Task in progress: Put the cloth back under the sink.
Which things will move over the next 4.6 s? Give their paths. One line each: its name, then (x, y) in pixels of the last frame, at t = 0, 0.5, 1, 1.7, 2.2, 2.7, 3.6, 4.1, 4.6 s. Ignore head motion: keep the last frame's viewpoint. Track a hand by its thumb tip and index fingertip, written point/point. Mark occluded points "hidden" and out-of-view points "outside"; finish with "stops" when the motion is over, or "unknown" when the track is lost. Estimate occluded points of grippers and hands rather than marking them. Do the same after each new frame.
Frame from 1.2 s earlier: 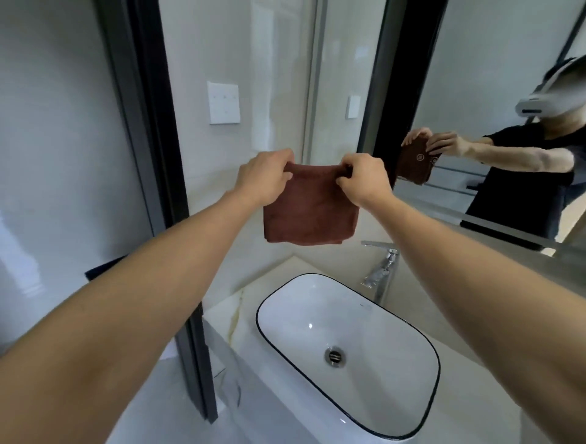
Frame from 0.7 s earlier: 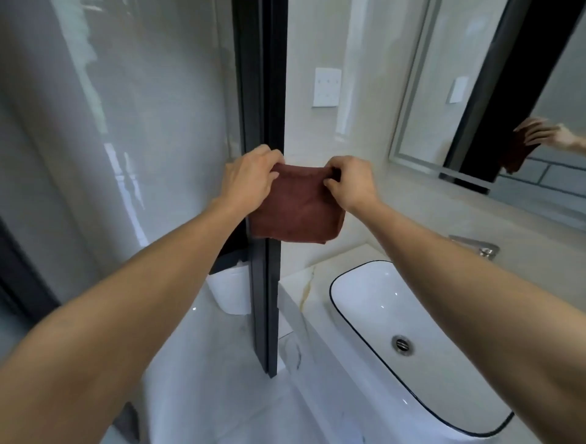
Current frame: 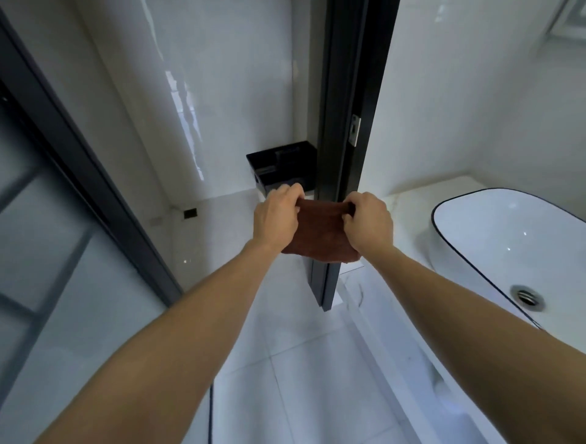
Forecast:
folded reddish-brown cloth: (320, 231) (315, 310) (365, 345) (392, 333) (399, 331) (402, 333) (406, 329) stops
left hand: (291, 205)/(299, 200) (297, 286)/(303, 286) (353, 315)/(359, 320) (389, 307)/(394, 311) (400, 317)/(408, 307) (398, 319)/(404, 307) (404, 317)/(411, 304) (412, 317)/(417, 305) (410, 318)/(416, 306)
right hand: (351, 211)/(345, 209) (335, 303)/(331, 303) (385, 347)/(380, 341) (406, 337)/(415, 326) (402, 333)/(422, 332) (417, 332)/(420, 332) (414, 330)/(429, 330) (407, 329)/(429, 326) (405, 327)/(427, 324)

